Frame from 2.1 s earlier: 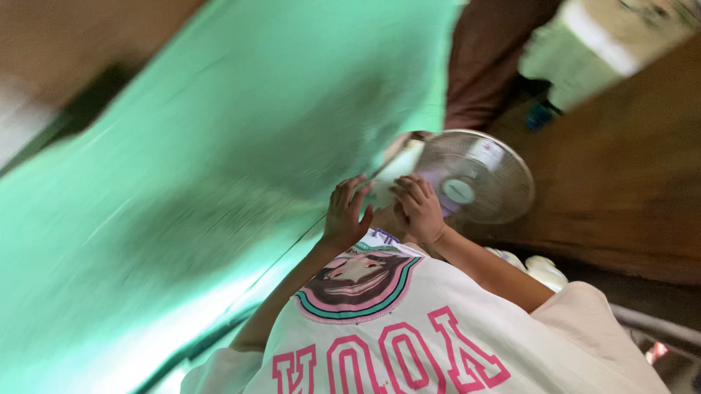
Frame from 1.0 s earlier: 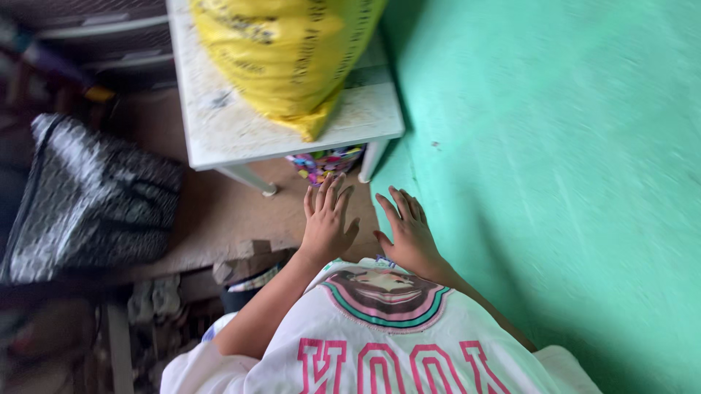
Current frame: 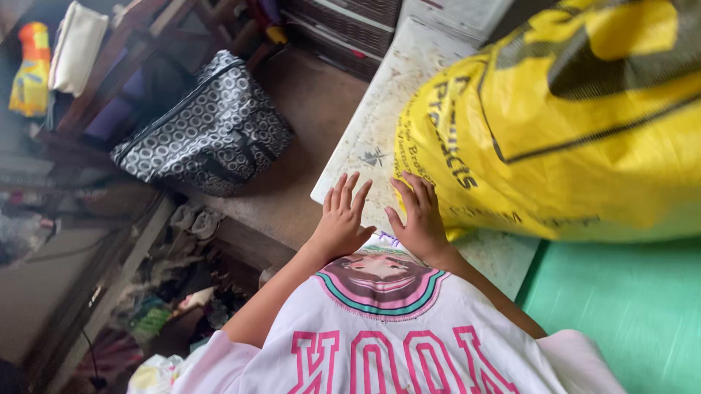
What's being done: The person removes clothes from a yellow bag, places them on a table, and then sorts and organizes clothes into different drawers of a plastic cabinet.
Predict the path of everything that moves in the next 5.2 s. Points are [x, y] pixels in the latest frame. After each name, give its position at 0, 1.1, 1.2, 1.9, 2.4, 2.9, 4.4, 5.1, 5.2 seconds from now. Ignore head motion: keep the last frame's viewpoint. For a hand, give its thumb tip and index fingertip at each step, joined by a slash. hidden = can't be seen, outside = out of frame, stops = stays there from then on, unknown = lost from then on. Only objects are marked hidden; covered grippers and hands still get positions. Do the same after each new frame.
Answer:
yellow rice sack: [559, 137] [559, 137] [559, 137] outside outside outside outside outside outside
left hand: [375, 231]/[368, 181] [408, 14]/outside [417, 4]/outside outside outside outside outside/[567, 10] outside outside
right hand: [388, 210]/[393, 180] outside outside outside outside [598, 15]/[618, 29] [671, 24]/[657, 30] [486, 109]/[494, 86] [489, 106]/[497, 86]

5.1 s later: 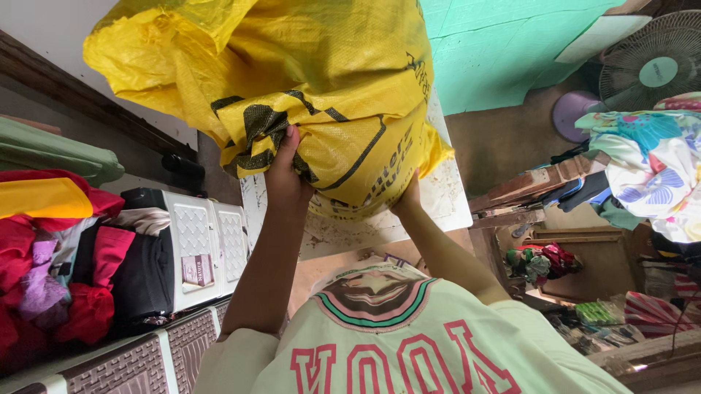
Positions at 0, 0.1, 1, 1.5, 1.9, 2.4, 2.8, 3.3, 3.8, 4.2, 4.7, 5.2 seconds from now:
yellow rice sack: [307, 98] [308, 105] [422, 170] [434, 176] [463, 185] [481, 174] [481, 169] [474, 193] [470, 189] [472, 175] [465, 180] [457, 167]
bunch of dark red and black clothes: hidden hidden hidden hidden hidden hidden hidden [226, 72] [208, 63] stops
left hand: [291, 129]/[296, 111] [292, 125]/[298, 107] [280, 210]/[294, 206] [266, 161]/[264, 158] [365, 160]/[365, 150] [410, 157]/[410, 144] [317, 126]/[313, 113] [252, 95]/[248, 88] [355, 150]/[358, 132] [404, 179]/[409, 161] [355, 163]/[355, 147] [253, 87]/[255, 79]
right hand: [419, 166]/[393, 155] [421, 171]/[398, 159] [599, 138]/[590, 139] [615, 148]/[599, 138] [631, 162]/[617, 153] [665, 158]/[651, 149] [665, 155]/[652, 146] [639, 172]/[632, 163] [644, 166]/[649, 153] [630, 141]/[630, 127] [607, 123]/[605, 109] [598, 125]/[595, 112]

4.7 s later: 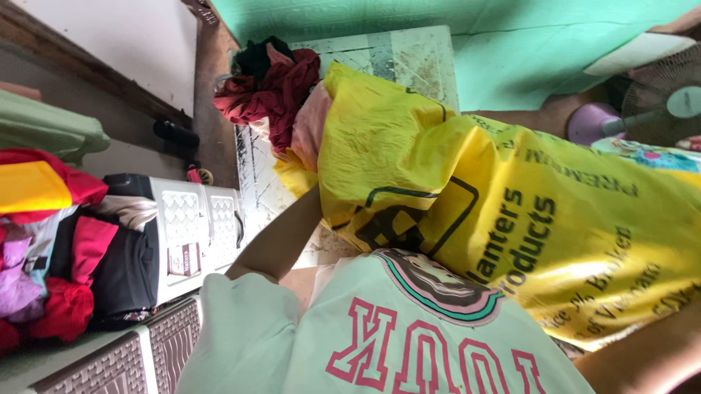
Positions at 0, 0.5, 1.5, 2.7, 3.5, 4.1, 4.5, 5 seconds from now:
yellow rice sack: [504, 219] [500, 207] [475, 187] [481, 192] [482, 187] [468, 181] [482, 188] [510, 199]
large dusky pink garment: hidden [282, 98] [297, 72] stops
left hand: [383, 175]/[384, 158] [287, 82]/[290, 74] [319, 122]/[323, 115] [368, 78]/[379, 79] [308, 34]/[284, 12] [369, 99]/[353, 64] [377, 103]/[359, 66] [375, 106]/[355, 64]
right hand: [683, 196]/[682, 178] [670, 194]/[668, 178] [593, 114]/[587, 145] [693, 172]/outside outside [625, 239]/[625, 248] [585, 221]/[637, 214] [453, 172]/[467, 157]

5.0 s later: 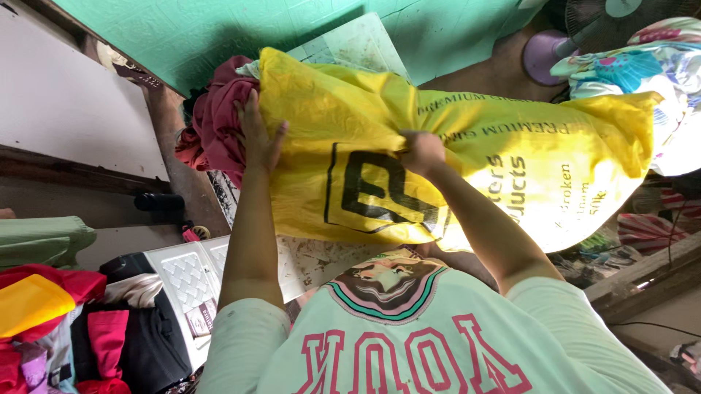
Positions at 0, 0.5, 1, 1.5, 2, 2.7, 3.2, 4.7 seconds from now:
yellow rice sack: [449, 159] [453, 176] [449, 186] [444, 179] [445, 170] [453, 182] [477, 185] [489, 179]
large dusky pink garment: [222, 118] [222, 118] [222, 118] [222, 118] [222, 118] [336, 155] [316, 164] [316, 164]
white garment: [249, 69] [249, 69] [249, 69] [249, 69] [249, 69] [345, 124] [407, 160] [352, 94]
left hand: [288, 125]/[253, 92] [317, 130]/[304, 92] [357, 145]/[367, 128] [469, 195]/[448, 199] [489, 194]/[479, 196] [443, 168]/[449, 152] [383, 172]/[393, 156] [447, 172]/[475, 145]
right hand: [390, 155]/[397, 134] [458, 193]/[474, 180] [516, 160]/[520, 155] [492, 167]/[493, 155] [485, 171]/[489, 130] [478, 181]/[485, 182] [533, 158]/[541, 170] [530, 168]/[539, 174]

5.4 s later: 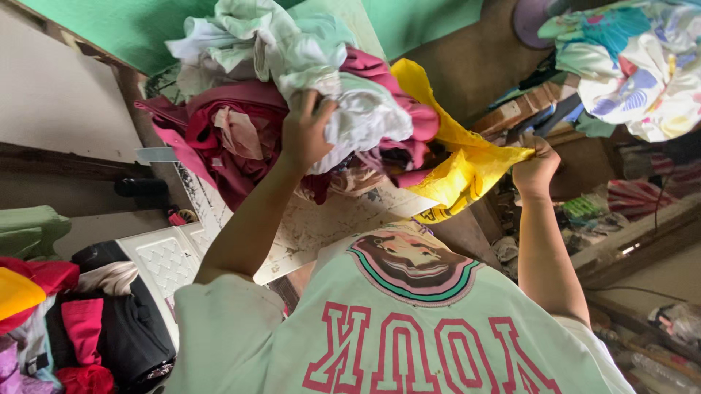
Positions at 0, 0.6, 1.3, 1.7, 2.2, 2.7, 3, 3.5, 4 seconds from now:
yellow rice sack: [466, 159] [439, 157] [433, 130] [433, 130] [444, 104] [477, 87] [499, 95] [572, 147] [521, 171]
large dusky pink garment: [367, 109] [264, 135] [355, 135] stops
white garment: [301, 77] [194, 81] [186, 100] [213, 104] [223, 105] stops
left hand: [334, 124]/[332, 107] [213, 157]/[193, 159] [242, 191]/[175, 169] [236, 203]/[215, 184] [235, 180]/[178, 172] [291, 172]/[246, 149] [284, 173]/[241, 156] [418, 210]/[427, 181] [416, 224]/[451, 195]
right hand: [518, 147]/[519, 146] [488, 143]/[490, 141] [388, 183]/[399, 132] [399, 155]/[427, 112] [445, 98]/[451, 106] [534, 13]/[528, 8] [587, 23]/[559, 10] [692, 153]/[677, 142] [580, 167]/[567, 168]

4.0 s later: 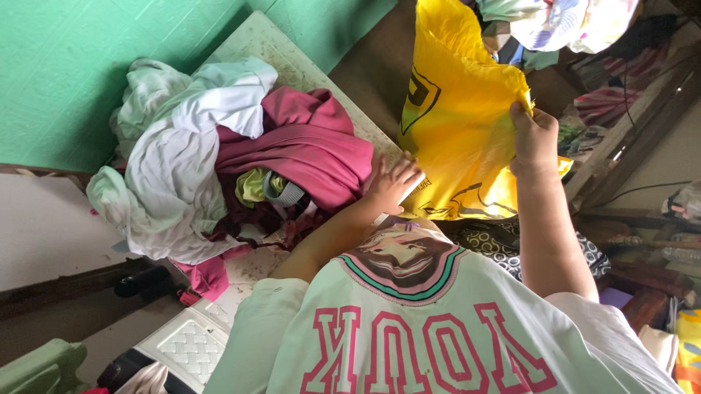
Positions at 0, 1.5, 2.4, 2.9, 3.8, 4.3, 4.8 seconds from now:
yellow rice sack: [466, 126] [477, 163] [483, 155] [473, 158] [450, 184] [392, 187] [392, 187]
white plastic table: [268, 170] [268, 170] [268, 170] [268, 170] [268, 170] [268, 170] [235, 164]
left hand: [400, 210]/[420, 171] [354, 218]/[347, 206] [320, 222]/[325, 215] [342, 225]/[345, 217] [340, 232]/[344, 224] [178, 254]/[193, 249] [140, 244]/[142, 248]
right hand: [517, 102]/[507, 108] [498, 138]/[522, 138] [516, 136]/[526, 133] [494, 154]/[497, 156] [424, 151]/[452, 156] [366, 114]/[387, 103] [291, 71]/[299, 88]

